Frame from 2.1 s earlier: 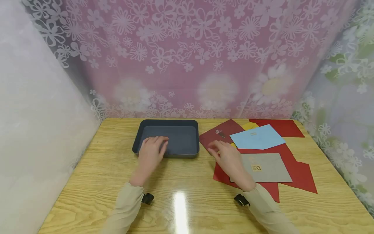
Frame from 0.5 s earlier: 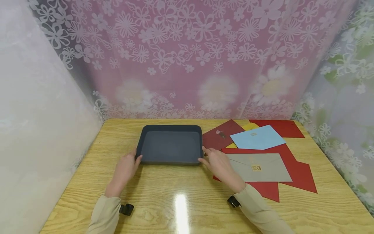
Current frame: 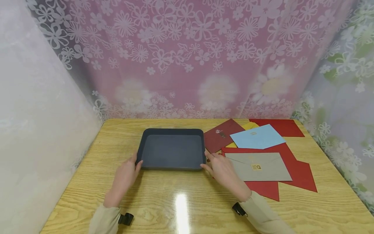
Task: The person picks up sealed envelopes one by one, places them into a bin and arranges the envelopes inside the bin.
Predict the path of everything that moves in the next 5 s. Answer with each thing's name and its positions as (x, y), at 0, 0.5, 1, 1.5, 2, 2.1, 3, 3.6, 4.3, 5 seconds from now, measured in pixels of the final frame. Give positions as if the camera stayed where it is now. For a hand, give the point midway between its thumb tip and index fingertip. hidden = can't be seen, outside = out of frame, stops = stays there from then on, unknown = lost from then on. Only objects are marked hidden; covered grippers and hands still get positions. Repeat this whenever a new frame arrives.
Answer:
dark gray rectangular tray: (172, 150) (173, 154) (174, 157) (171, 160) stops
left hand: (143, 157) (144, 162) (144, 167) (155, 167) (160, 176) stops
right hand: (206, 159) (209, 165) (210, 168) (210, 168) (210, 168) (210, 168) (244, 153) (256, 160) (256, 162) (254, 153)

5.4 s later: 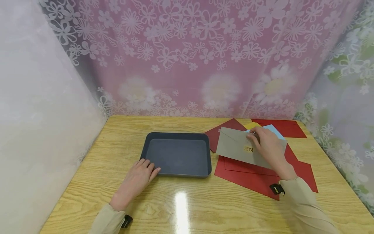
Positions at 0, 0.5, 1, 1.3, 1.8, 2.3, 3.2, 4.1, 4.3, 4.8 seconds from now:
gray envelope with gold emblem: (251, 148) (218, 136) (183, 138) (179, 147) (179, 159) (179, 162) stops
right hand: (252, 136) (226, 123) (195, 126) (189, 135) (189, 146) (190, 151) (191, 153) (211, 145) (230, 141) (253, 153)

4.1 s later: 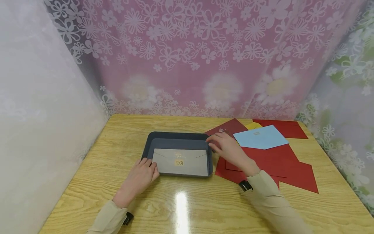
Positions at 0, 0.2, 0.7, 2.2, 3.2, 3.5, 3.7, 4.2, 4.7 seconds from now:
red envelope: (255, 161) (255, 161) (255, 161) (254, 150) (203, 139) (183, 141) (179, 146) (181, 160) (180, 162)
right hand: (212, 144) (231, 141) (253, 153) (253, 137) (205, 127) (189, 130) (184, 135) (187, 147) (190, 151)

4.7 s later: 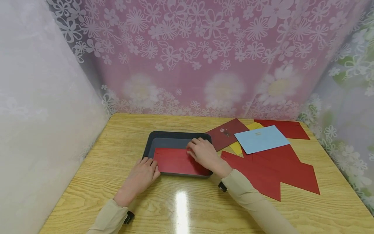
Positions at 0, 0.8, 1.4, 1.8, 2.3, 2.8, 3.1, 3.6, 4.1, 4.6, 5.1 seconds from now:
red envelope: (250, 174) (250, 174) (250, 174) (250, 172) (249, 171) (252, 166) (254, 158) (244, 144) (207, 140) (183, 142) (183, 155)
right hand: (191, 151) (237, 149) (253, 166) (253, 167) (250, 164) (251, 152) (253, 144) (246, 129) (211, 126) (188, 130) (186, 142)

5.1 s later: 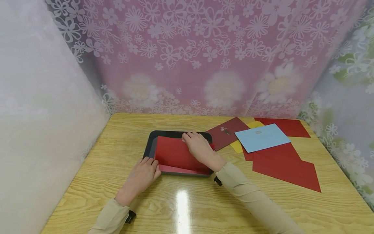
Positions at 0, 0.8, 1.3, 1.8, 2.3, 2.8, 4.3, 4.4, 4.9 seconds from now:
red envelope: (285, 171) (285, 171) (285, 171) (285, 171) (285, 171) (285, 171) (281, 175) (282, 172) (281, 162)
right hand: (187, 141) (194, 147) (224, 133) (268, 136) (283, 152) (284, 161) (276, 160) (276, 157) (273, 144)

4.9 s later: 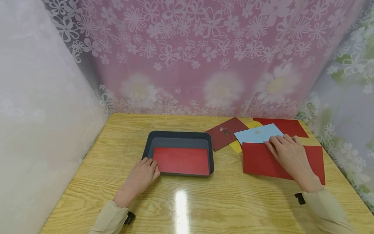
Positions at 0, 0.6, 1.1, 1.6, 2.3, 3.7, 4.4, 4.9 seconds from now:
red envelope: (282, 162) (258, 146) (213, 140) (185, 143) (182, 158) (181, 161) stops
light blue envelope: (261, 136) (261, 136) (261, 136) (261, 136) (261, 136) (261, 136) (263, 139) (264, 147)
right hand: (272, 144) (252, 127) (211, 124) (190, 130) (190, 145) (255, 141) (259, 148) (258, 156)

